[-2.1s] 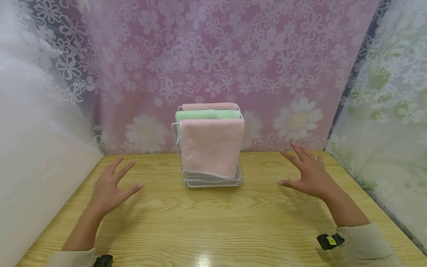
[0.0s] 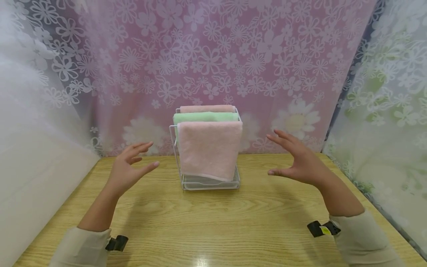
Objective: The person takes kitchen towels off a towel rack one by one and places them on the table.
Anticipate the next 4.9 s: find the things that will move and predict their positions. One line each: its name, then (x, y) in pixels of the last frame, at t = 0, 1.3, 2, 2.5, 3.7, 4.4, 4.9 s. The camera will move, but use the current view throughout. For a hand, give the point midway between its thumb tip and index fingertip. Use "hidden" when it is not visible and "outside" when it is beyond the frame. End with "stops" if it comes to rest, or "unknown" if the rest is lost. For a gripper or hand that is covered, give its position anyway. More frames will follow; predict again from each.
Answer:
left hand: (161, 152) (175, 135) (180, 126) stops
right hand: (272, 155) (257, 140) (242, 132) (230, 127) (211, 127) (210, 127) (212, 120)

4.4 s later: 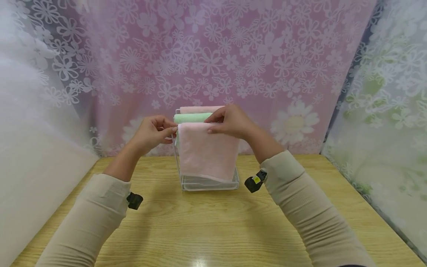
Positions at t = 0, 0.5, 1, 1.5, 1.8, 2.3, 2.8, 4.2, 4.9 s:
pink kitchen towel: (209, 151) (209, 146) (211, 144) (213, 148) (215, 151) (218, 154) (220, 156) (221, 161) (233, 183)
right hand: (211, 127) (213, 121) (215, 120) (217, 124) (220, 127) (225, 134) (230, 139) (237, 152) (243, 158)

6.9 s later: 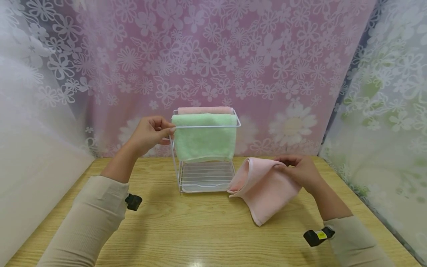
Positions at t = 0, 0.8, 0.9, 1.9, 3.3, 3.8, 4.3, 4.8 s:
pink kitchen towel: (266, 188) (273, 185) (273, 185) (267, 177) (262, 177) stops
right hand: (278, 163) (285, 158) (285, 158) (274, 149) (264, 149) (264, 145) (261, 138) (259, 132)

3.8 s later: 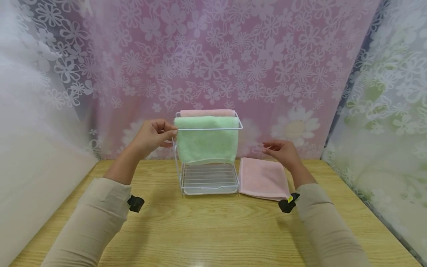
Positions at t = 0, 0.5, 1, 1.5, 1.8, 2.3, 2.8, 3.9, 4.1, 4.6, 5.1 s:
right hand: (266, 147) (263, 140) (261, 134) (256, 127) (252, 123) (244, 118) (233, 120) (223, 116) (221, 116) (215, 119) (210, 123)

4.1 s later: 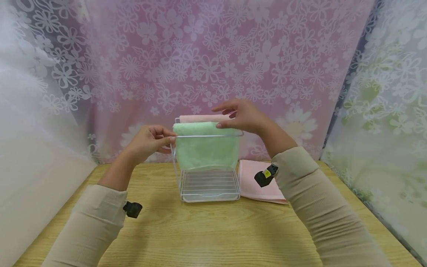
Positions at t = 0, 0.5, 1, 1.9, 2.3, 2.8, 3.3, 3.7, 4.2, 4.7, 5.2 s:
light green kitchen towel: (207, 145) (207, 145) (207, 145) (208, 146) (208, 145) (208, 142) (208, 137) stops
right hand: (219, 119) (212, 122) (207, 126) (209, 127) (210, 125) (211, 122) (212, 117) (213, 117) (213, 119) stops

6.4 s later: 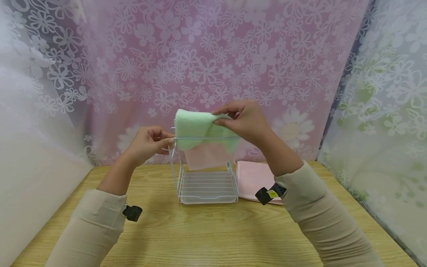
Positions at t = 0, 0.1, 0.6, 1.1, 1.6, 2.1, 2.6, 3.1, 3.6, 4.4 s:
light green kitchen towel: (207, 130) (208, 130) (209, 127) (211, 125) (215, 125) (221, 129) (232, 139) (254, 137) (278, 146) (305, 157)
right hand: (218, 119) (219, 119) (226, 121) (233, 121) (240, 124) (252, 128) (267, 129) (291, 122) (310, 126) (326, 134)

